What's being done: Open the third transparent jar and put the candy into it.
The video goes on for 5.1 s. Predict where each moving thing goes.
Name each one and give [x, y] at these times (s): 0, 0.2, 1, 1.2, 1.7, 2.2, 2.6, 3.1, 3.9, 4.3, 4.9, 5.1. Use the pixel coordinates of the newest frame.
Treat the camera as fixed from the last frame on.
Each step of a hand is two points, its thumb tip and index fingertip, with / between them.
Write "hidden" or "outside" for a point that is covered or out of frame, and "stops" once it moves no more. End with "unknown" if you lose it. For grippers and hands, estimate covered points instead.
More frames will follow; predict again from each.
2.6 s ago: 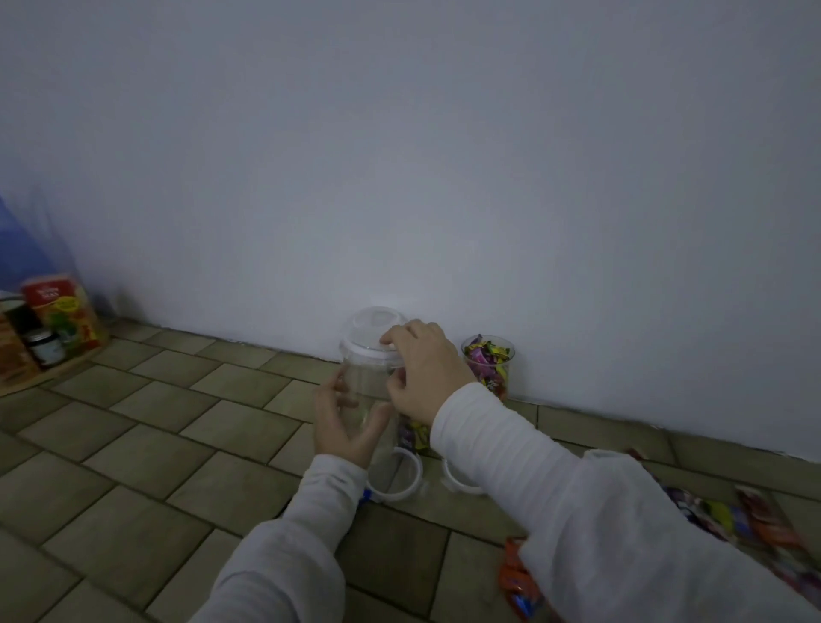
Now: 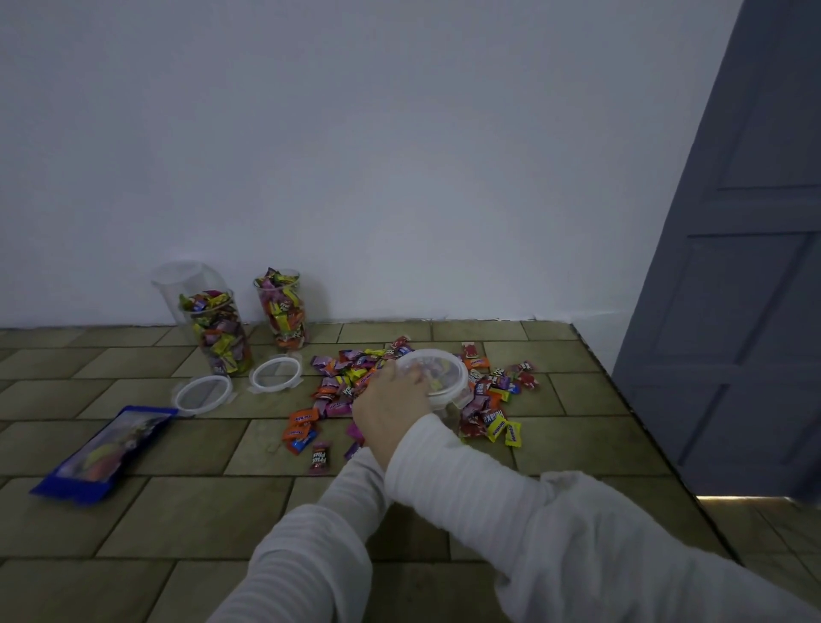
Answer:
transparent plastic jar: hidden hidden [421, 422] [420, 427] [423, 431] [421, 432] [420, 433] [413, 427] [426, 442] stops
round clip-on jar lid: hidden hidden [426, 381] [425, 387] [429, 391] [423, 387] [420, 371] [493, 454] [492, 514] stops

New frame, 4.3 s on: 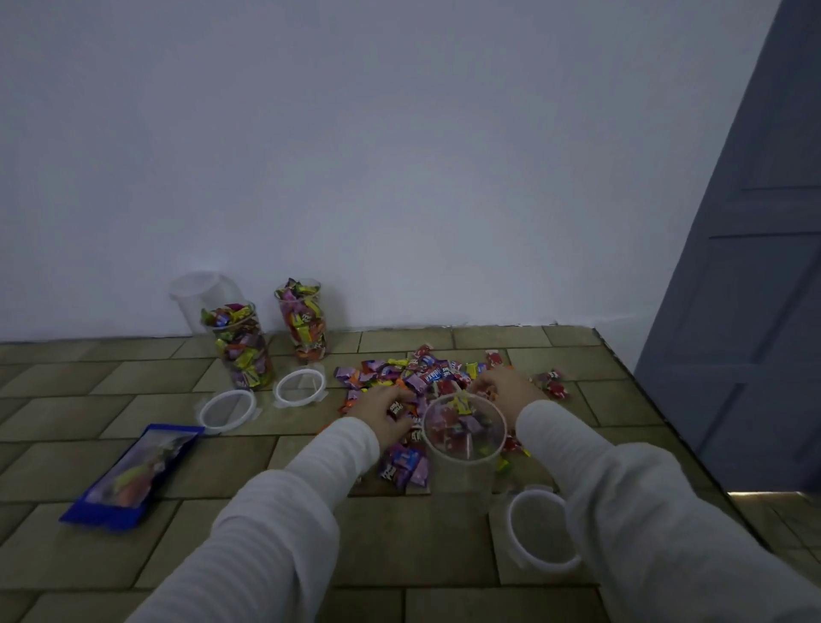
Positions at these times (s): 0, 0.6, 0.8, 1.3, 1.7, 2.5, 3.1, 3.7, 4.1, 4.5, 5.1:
handful of wrapped candies: hidden hidden hidden [425, 374] [433, 372] [428, 307] [435, 359] [440, 380] [452, 483] [452, 483] hidden
handful of wrapped candies: hidden hidden hidden [457, 365] [469, 352] [502, 298] [499, 347] [490, 346] [489, 348] [482, 356] [466, 348]
left hand: [415, 418]/[415, 398] [439, 363]/[429, 347] [443, 357]/[437, 340] [443, 358]/[436, 355] [433, 375]/[433, 364] [433, 298]/[436, 303] [443, 346]/[445, 348] [464, 385]/[457, 369] [429, 353]/[438, 359] [413, 364]/[472, 393] [425, 371]/[470, 403]
right hand: [472, 401]/[470, 395] [446, 376]/[475, 344] [437, 378]/[464, 344] [451, 364]/[458, 363] [464, 348]/[467, 353] [504, 275]/[502, 297] [501, 322]/[492, 349] [492, 321]/[483, 347] [491, 320]/[480, 344] [476, 334]/[473, 332] [456, 333]/[443, 345]

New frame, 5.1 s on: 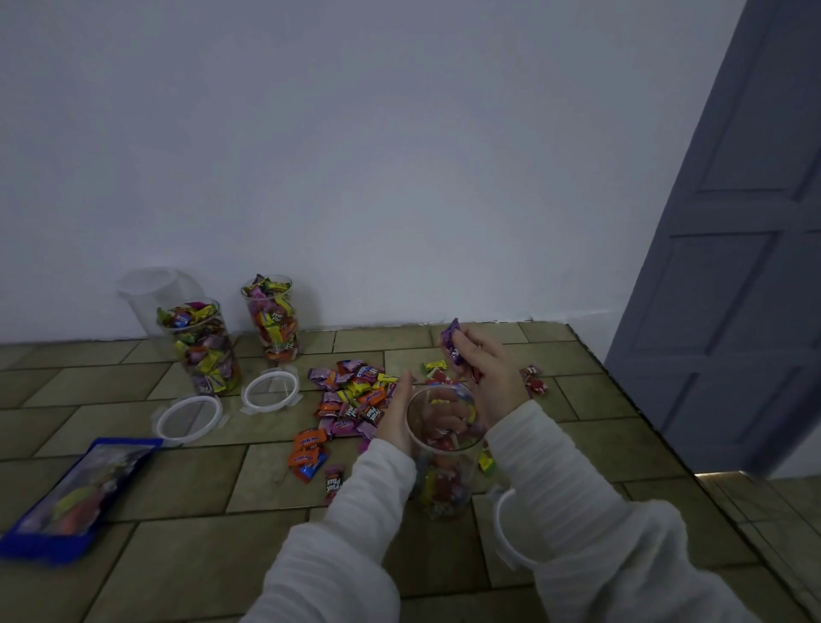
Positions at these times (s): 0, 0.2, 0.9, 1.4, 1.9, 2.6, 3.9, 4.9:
handful of wrapped candies: hidden hidden hidden hidden hidden [445, 366] [412, 358] hidden
left hand: [409, 372]/[457, 403] [416, 372]/[457, 406] [418, 375]/[460, 403] [454, 383]/[454, 382] [466, 386]/[455, 367] [447, 361]/[451, 360] [422, 341]/[425, 334] [404, 356]/[441, 366]
right hand: [444, 331]/[433, 344] [436, 345]/[427, 348] [453, 376]/[453, 369] [512, 374]/[514, 368] [479, 379]/[483, 366] [472, 354]/[480, 358] [479, 320]/[464, 331] [487, 323]/[470, 339]

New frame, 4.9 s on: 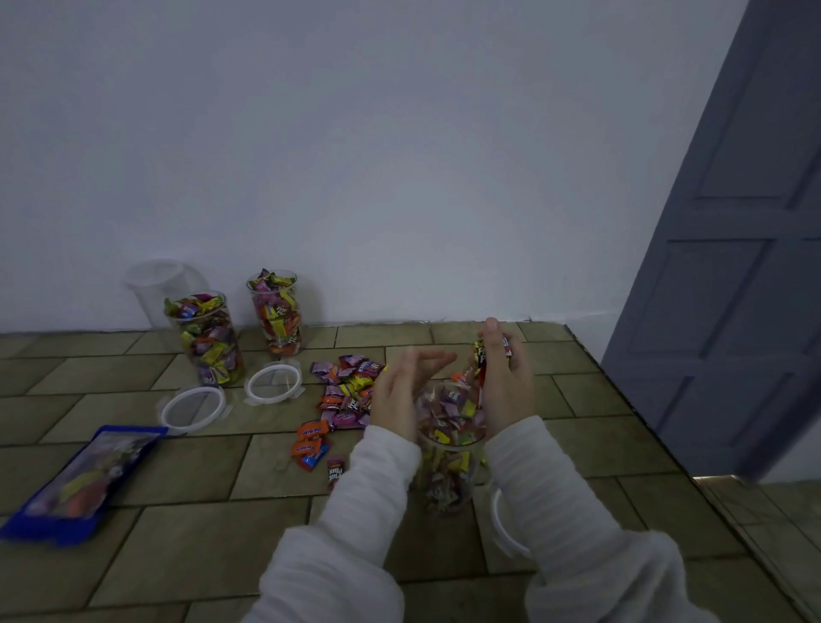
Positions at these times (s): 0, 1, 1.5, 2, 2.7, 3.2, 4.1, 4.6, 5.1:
handful of wrapped candies: [488, 356] [468, 374] hidden hidden hidden hidden hidden hidden hidden
handful of wrapped candies: hidden hidden hidden hidden hidden hidden [418, 350] [394, 327] [406, 350]
handful of wrapped candies: hidden hidden hidden hidden hidden hidden [498, 342] [495, 311] [501, 341]
left hand: [409, 348]/[444, 359] [405, 364]/[449, 382] [409, 366]/[449, 385] [411, 371]/[457, 393] [474, 443]/[471, 379] [469, 402]/[450, 372] [430, 337]/[425, 346] [403, 304]/[401, 317] [399, 310]/[413, 329]
right hand: [489, 317]/[473, 333] [433, 383]/[453, 369] [448, 366]/[444, 361] [460, 365]/[459, 365] [472, 408]/[478, 372] [457, 376]/[457, 367] [478, 326]/[481, 348] [472, 284]/[476, 317] [511, 305]/[502, 339]

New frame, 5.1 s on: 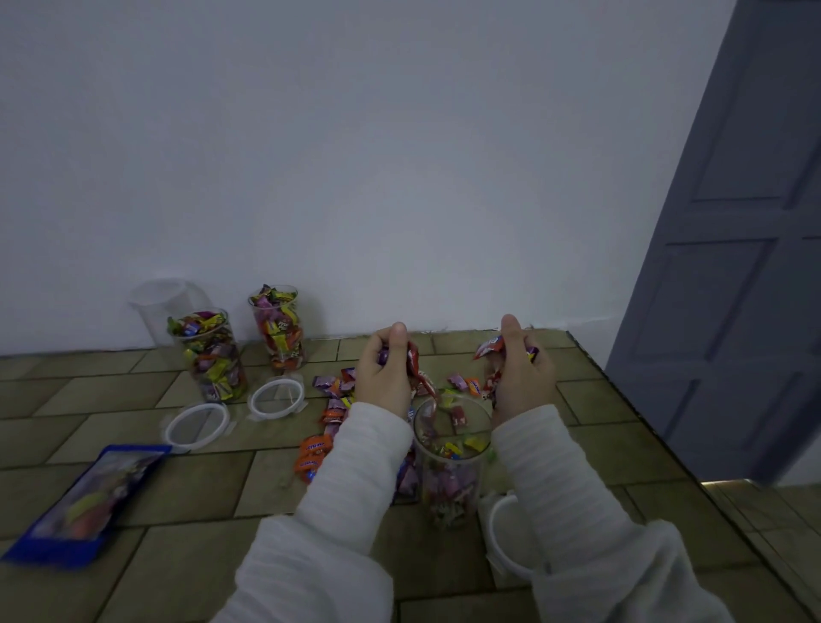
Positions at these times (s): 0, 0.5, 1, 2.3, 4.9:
handful of wrapped candies: [405, 364] [413, 373] [421, 376] hidden hidden
handful of wrapped candies: [500, 352] [496, 364] [495, 363] [477, 370] hidden
left hand: [397, 323]/[412, 342] [436, 349]/[424, 352] [426, 337]/[442, 359] [414, 377]/[459, 415] [391, 428]/[384, 404]
right hand: [509, 316]/[501, 350] [503, 328]/[488, 354] [499, 329]/[484, 355] [446, 354]/[462, 376] [405, 423]/[402, 391]

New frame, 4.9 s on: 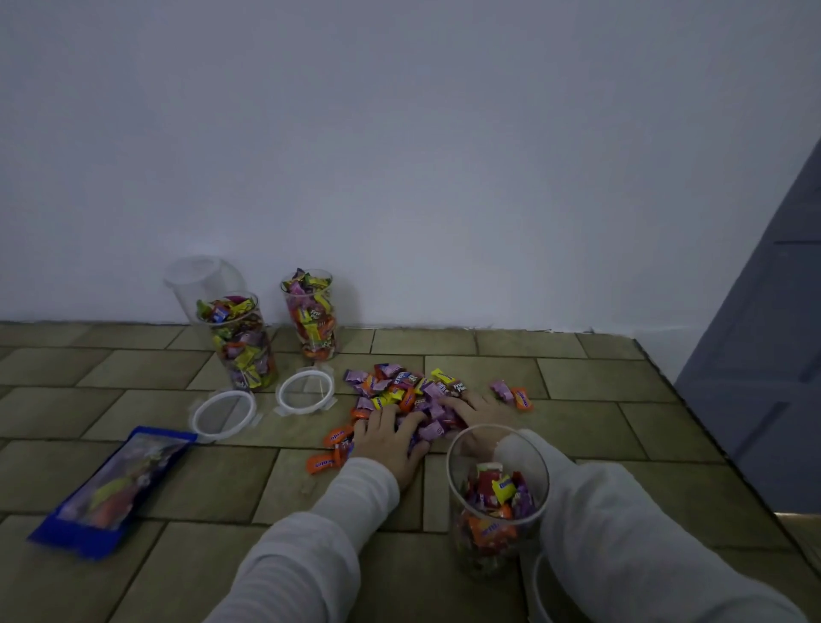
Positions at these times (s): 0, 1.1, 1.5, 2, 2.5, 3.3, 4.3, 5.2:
handful of wrapped candies: hidden [433, 352] [441, 354] [457, 373] [459, 402] hidden hidden hidden
handful of wrapped candies: hidden [542, 353] [551, 377] [537, 395] [538, 397] [532, 393] [519, 431] hidden
left hand: [425, 438]/[419, 410] [435, 358]/[441, 374] [442, 348]/[469, 356] [455, 375]/[475, 382] [478, 419]/[477, 398] [482, 387]/[500, 408] [440, 389]/[492, 425] [452, 462]/[450, 419]
right hand: [440, 435]/[439, 396] [540, 327]/[528, 342] [568, 346]/[545, 379] [553, 356]/[517, 375] [552, 358]/[518, 386] [549, 353]/[518, 383] [519, 455]/[508, 433] [517, 406]/[510, 394]

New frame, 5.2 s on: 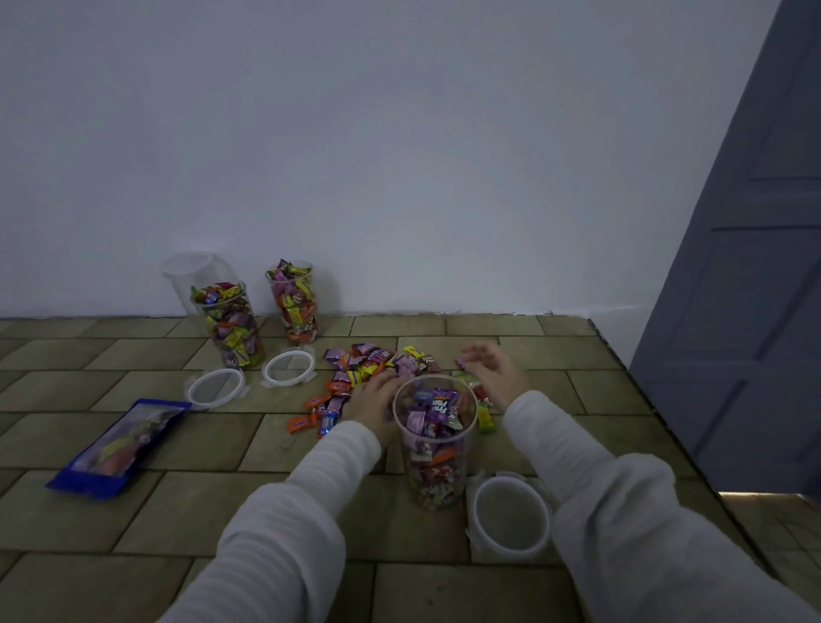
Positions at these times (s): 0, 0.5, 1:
left hand: [412, 417]/[411, 382] [430, 421]/[430, 370] [438, 384]/[435, 354]
right hand: [465, 366]/[458, 355] [439, 401]/[450, 358] [444, 378]/[446, 361]

